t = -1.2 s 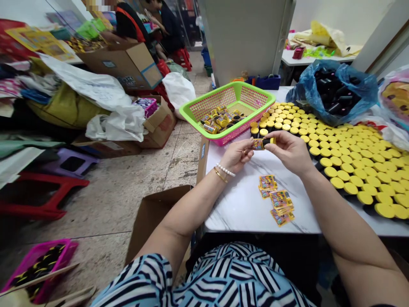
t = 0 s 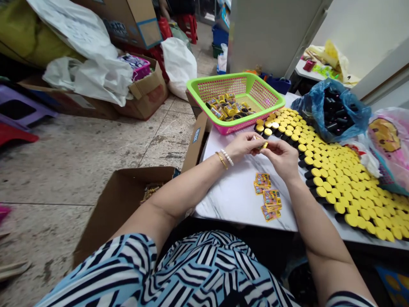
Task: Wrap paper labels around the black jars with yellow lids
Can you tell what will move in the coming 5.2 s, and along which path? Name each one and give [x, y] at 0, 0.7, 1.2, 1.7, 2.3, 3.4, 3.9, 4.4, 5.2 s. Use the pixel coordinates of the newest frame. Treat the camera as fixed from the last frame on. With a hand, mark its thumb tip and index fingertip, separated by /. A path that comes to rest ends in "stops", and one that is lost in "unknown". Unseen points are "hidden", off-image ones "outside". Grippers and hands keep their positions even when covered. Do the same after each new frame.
black jar with yellow lid: [268, 134] [268, 134] [268, 134] [268, 134] [268, 134] [268, 134] [267, 134] [277, 147] hidden
yellow printed paper label: hidden hidden hidden hidden hidden hidden [263, 180] [264, 183] [266, 150]
left hand: [270, 141]/[265, 144] [270, 143]/[267, 141] [268, 134]/[262, 147] [271, 142]/[262, 145] [267, 132]/[263, 146] [265, 159]/[259, 157] [266, 179]/[264, 174] [269, 183]/[266, 174] [271, 142]/[261, 148]

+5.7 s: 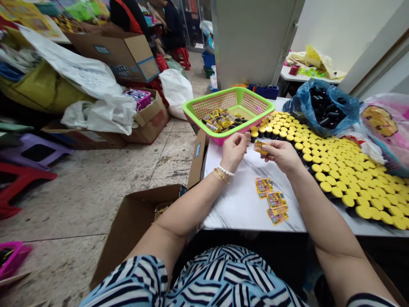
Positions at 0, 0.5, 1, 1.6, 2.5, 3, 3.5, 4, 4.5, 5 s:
black jar with yellow lid: hidden hidden hidden hidden [273, 143] [269, 141] [266, 145] [266, 142] stops
yellow printed paper label: [260, 148] [258, 146] [260, 144] [262, 143] [260, 146] [254, 142] [254, 144] [255, 143] [256, 144] [254, 140]
left hand: [252, 132]/[250, 144] [257, 137]/[253, 144] [257, 138]/[253, 142] [263, 144]/[255, 141] [258, 143]/[254, 144] [254, 138]/[251, 141] [254, 137]/[249, 142] [255, 136]/[255, 141] [255, 139]/[256, 143] [257, 141]/[258, 138]
right hand: [261, 146]/[262, 150] [260, 144]/[263, 148] [263, 143]/[263, 145] [264, 143]/[264, 147] [272, 145]/[276, 140] [269, 142]/[271, 139] [264, 147]/[272, 142] [262, 147]/[269, 140] [264, 143]/[273, 137] [263, 148]/[268, 137]

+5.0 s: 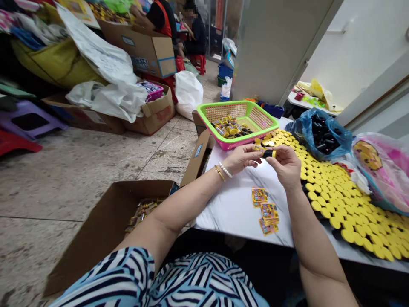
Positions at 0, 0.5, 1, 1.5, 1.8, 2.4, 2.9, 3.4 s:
black jar with yellow lid: [268, 153] [261, 155] [261, 156] [260, 161] [258, 162] [257, 155] [258, 154] [253, 155]
yellow printed paper label: [259, 151] [257, 154] [257, 154] [258, 160] [256, 161] [257, 154] [257, 153] [253, 153]
left hand: [262, 152]/[263, 150] [262, 153]/[262, 152] [263, 156]/[263, 150] [264, 151]/[261, 157] [261, 147]/[260, 161] [255, 138]/[257, 155] [257, 146]/[256, 154] [252, 140]/[253, 156]
right hand: [266, 159]/[272, 150] [265, 160]/[264, 151] [261, 160]/[264, 153] [264, 162]/[265, 155] [262, 160]/[264, 157] [259, 158]/[262, 152] [257, 155]/[261, 150] [254, 152]/[257, 147]

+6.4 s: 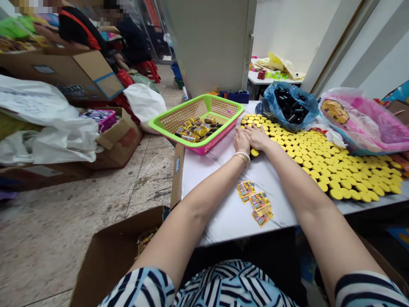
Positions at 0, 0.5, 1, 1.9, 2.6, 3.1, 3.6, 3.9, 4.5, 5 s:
black jar with yellow lid: hidden hidden hidden hidden [241, 133] [249, 145] [245, 152] [236, 164] [237, 169] [237, 169]
black jar with yellow lid: [254, 153] [251, 155] [253, 154] [256, 158] [260, 163] stops
left hand: [237, 127]/[242, 129] [232, 120]/[238, 128] [246, 127]/[245, 134] [243, 136]/[245, 128] [245, 133]/[244, 130] [255, 142]/[248, 148] [248, 157]/[247, 152] [239, 167]/[236, 164] [230, 197]/[228, 188] [249, 200]/[246, 186]
right hand: [243, 134]/[240, 130] [248, 141]/[255, 134] [251, 157]/[257, 145] [250, 162]/[256, 144] [266, 147]/[266, 146] [270, 147]/[268, 147] [270, 147]/[268, 148] [264, 152]/[262, 152] [246, 187]/[249, 184] [253, 179]/[247, 177]

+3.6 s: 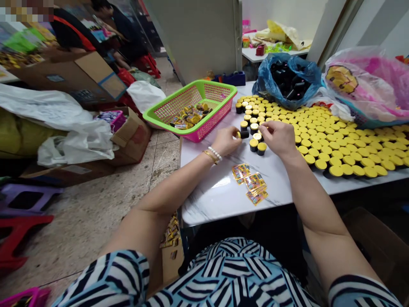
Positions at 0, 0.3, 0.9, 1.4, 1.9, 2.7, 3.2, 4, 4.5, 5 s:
black jar with yellow lid: [237, 136] [227, 148] [227, 153] [227, 153] [227, 153] [227, 153] [227, 153] [227, 153] [223, 148] [219, 141]
yellow printed paper label: hidden hidden [238, 172] [240, 172] [235, 171] [233, 168] [224, 166] [218, 161] [211, 159] [205, 154]
left hand: [240, 140]/[240, 135] [230, 150]/[228, 148] [220, 179]/[219, 171] [241, 181]/[239, 169] [231, 173]/[232, 169] [230, 168]/[227, 164] [224, 163]/[222, 168] [220, 166]/[221, 163] [211, 161]/[213, 160] [202, 153]/[203, 154]
right hand: [260, 126]/[260, 128] [252, 132]/[252, 132] [239, 170]/[242, 167] [245, 161]/[240, 160] [238, 169]/[241, 167] [235, 167]/[240, 166] [222, 165]/[230, 165] [222, 161]/[229, 167] [211, 153]/[220, 161] [218, 142]/[216, 138]

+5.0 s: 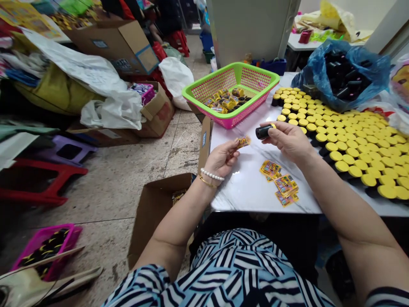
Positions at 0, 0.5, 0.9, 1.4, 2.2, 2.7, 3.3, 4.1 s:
black jar with yellow lid: [265, 131] [255, 138] [256, 139] [265, 130] [270, 120] [269, 123] [266, 133] [267, 132]
yellow printed paper label: [242, 142] [243, 142] [247, 145] [254, 128] [266, 120] [266, 122] [263, 132] [266, 130]
left hand: [241, 141]/[240, 142] [240, 139]/[238, 141] [244, 141]/[242, 143] [266, 131]/[262, 129] [272, 122]/[270, 117] [272, 117]/[270, 121] [269, 114]/[269, 131] [269, 111]/[268, 130]
right hand: [265, 132]/[259, 128] [254, 141]/[253, 133] [252, 145]/[252, 134] [268, 137]/[265, 119] [274, 129]/[275, 116] [277, 122]/[275, 126] [270, 134]/[270, 126] [268, 133]/[270, 127]

